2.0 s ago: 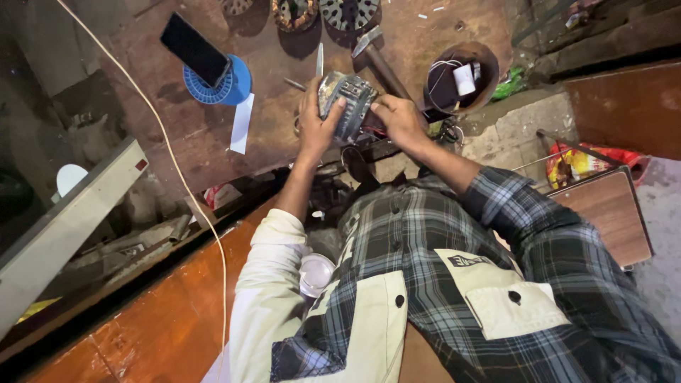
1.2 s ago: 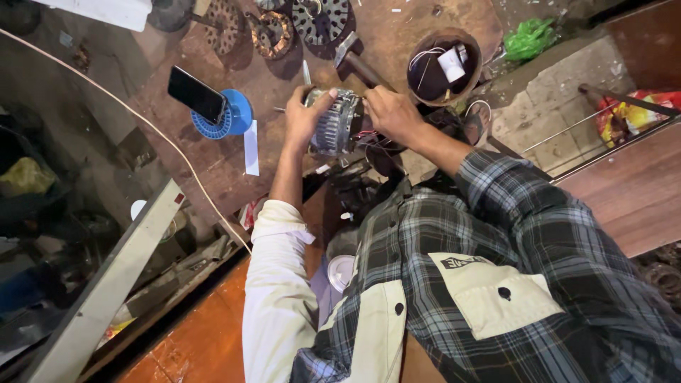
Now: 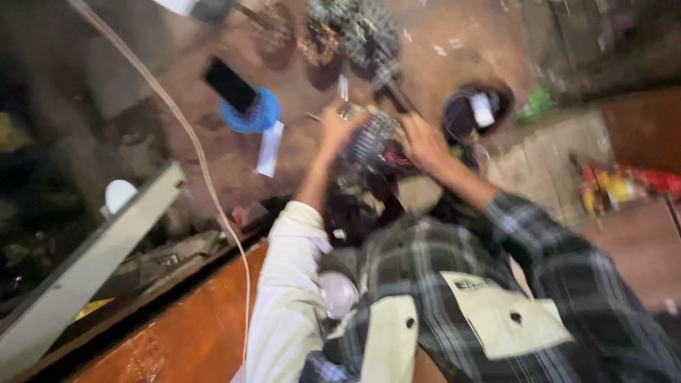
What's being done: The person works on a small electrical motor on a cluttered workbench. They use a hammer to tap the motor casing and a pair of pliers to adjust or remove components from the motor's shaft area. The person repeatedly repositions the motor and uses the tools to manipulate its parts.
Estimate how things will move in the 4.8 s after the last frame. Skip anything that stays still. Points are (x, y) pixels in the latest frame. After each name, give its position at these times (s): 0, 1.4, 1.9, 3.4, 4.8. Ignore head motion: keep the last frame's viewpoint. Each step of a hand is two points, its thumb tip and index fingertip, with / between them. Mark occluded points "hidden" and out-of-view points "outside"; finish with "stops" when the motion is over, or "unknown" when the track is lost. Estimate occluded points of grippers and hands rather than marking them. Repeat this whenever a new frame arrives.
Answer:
small ribbed electric motor with blue end cap: (369, 138) (365, 138) (369, 137) (317, 163) (317, 163)
hammer with dark handle: (397, 94) (383, 111) (382, 109) (291, 223) (291, 223)
left hand: (372, 113)/(358, 106) (377, 106)/(358, 103) (377, 99)/(359, 96) outside outside
right hand: (401, 135)/(405, 125) (394, 122)/(398, 120) (394, 109)/(395, 121) (370, 133)/(365, 117) (346, 298)/(339, 295)

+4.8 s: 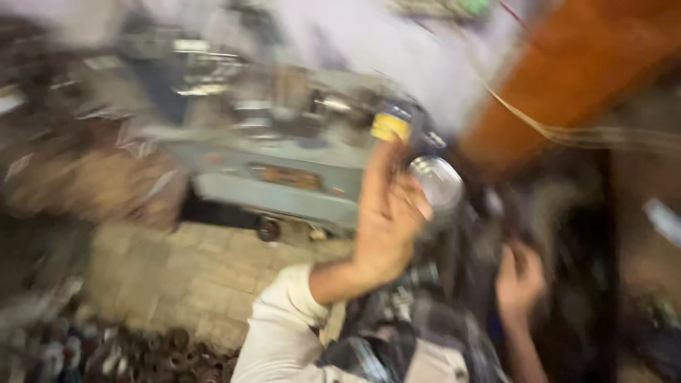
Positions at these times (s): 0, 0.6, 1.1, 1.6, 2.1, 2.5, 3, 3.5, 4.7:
left hand: (423, 208)/(391, 146) (349, 311)/(316, 293) (379, 323)/(351, 289) (411, 298)/(398, 256) (382, 252)/(383, 218) (448, 236)/(462, 237) (499, 250)/(506, 256) (551, 259)/(557, 265) outside

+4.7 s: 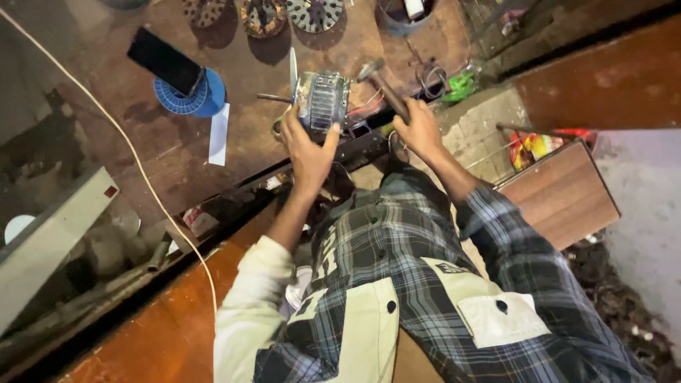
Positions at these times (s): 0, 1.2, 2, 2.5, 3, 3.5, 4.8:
small ribbed electric motor with blue end cap: (322, 101) (342, 84) (337, 91) (335, 90) (333, 109) (340, 104) (347, 94)
hammer with dark handle: (390, 96) (364, 120) (375, 137) (427, 129) (410, 134) (396, 139) (389, 137)
left hand: (336, 127)/(297, 105) (345, 76)/(320, 56) (319, 70)/(314, 55) (362, 116)/(306, 70) (351, 114)/(309, 78) (361, 134)/(329, 66) (364, 125)/(345, 64)
right hand: (397, 118)/(405, 100) (380, 125)/(368, 145) (380, 146)/(367, 162) (426, 144)/(412, 159) (413, 145)/(403, 163) (406, 148)/(395, 165) (395, 145)/(384, 165)

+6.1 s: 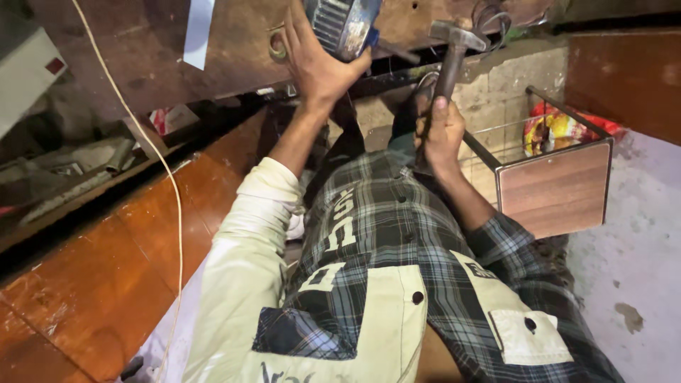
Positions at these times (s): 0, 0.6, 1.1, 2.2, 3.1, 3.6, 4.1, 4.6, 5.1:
small ribbed electric motor with blue end cap: (340, 21) (395, 141) (414, 124) (394, 60) (386, 87) (352, 57) (337, 25) stops
hammer with dark handle: (446, 81) (532, 95) (584, 169) (487, 139) (514, 78) (479, 3) (430, 2) stops
left hand: (363, 47)/outside (371, 200)/(331, 75) (355, 140)/(383, 50) (358, 74)/(359, 26) (367, 103)/(356, 41) (367, 74)/(308, 16) (357, 62)/outside (350, 62)/outside (346, 60)/outside
right hand: (442, 102)/(424, 113) (514, 123)/(494, 130) (557, 205)/(534, 193) (470, 178)/(485, 170) (490, 118)/(502, 111) (463, 49)/(480, 39) (379, 86)/(393, 59) (383, 66)/(380, 82) (374, 89)/(386, 64)

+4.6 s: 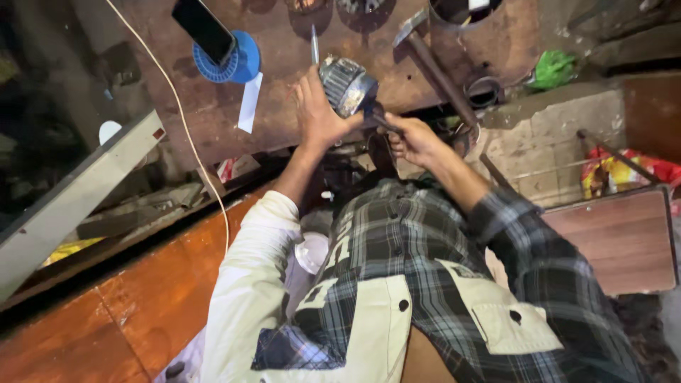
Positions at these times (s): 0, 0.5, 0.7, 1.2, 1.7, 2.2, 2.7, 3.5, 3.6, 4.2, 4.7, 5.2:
small ribbed electric motor with blue end cap: (347, 87) (343, 89) (344, 89) (348, 104) (340, 90) (334, 89) (335, 96) (338, 99) (340, 105) (346, 98) stops
left hand: (357, 115)/(312, 65) (354, 113)/(310, 64) (355, 113)/(309, 64) (353, 103)/(351, 105) (356, 95)/(316, 69) (358, 91)/(319, 69) (356, 84)/(321, 68) (354, 72)/(332, 62) (357, 75)/(340, 63) (353, 69)/(315, 63) (349, 91)/(334, 95) (349, 90)/(334, 97)
right hand: (388, 117)/(386, 130) (378, 134)/(387, 115) (389, 115)/(393, 117) (371, 130)/(387, 100) (378, 94)/(385, 80) (376, 95)/(382, 86) (382, 83)/(384, 97) (385, 91)/(390, 77) (383, 91)/(386, 80) (393, 84)/(395, 78) (367, 133)/(376, 131) (378, 125)/(381, 137)

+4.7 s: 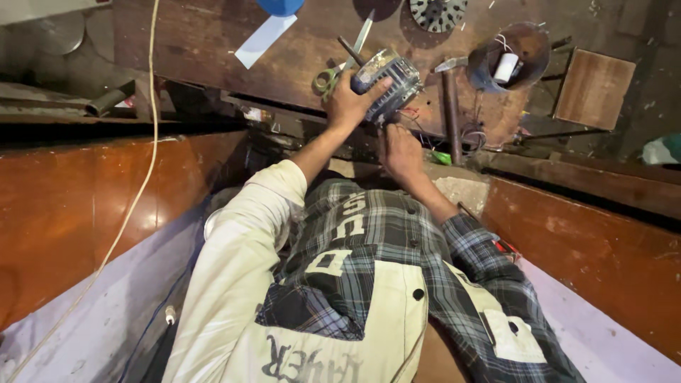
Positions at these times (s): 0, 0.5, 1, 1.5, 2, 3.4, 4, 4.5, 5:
small ribbed electric motor with blue end cap: (386, 86) (386, 87) (387, 78) (389, 74) (375, 82) (370, 82) (372, 84) (352, 65) (370, 74)
left hand: (389, 84)/(363, 78) (390, 84)/(362, 80) (390, 78)/(362, 79) (392, 74)/(365, 65) (377, 73)/(361, 60) (340, 142)/(318, 136) (342, 139)/(344, 135) (316, 103)/(315, 102) (292, 96)/(289, 96)
right hand: (380, 132)/(389, 135) (387, 129)/(383, 141) (381, 128)/(387, 130) (392, 116)/(388, 122) (385, 119)/(389, 102) (383, 122)/(393, 95) (371, 69)/(377, 38) (364, 80)/(369, 47) (377, 90)/(387, 61)

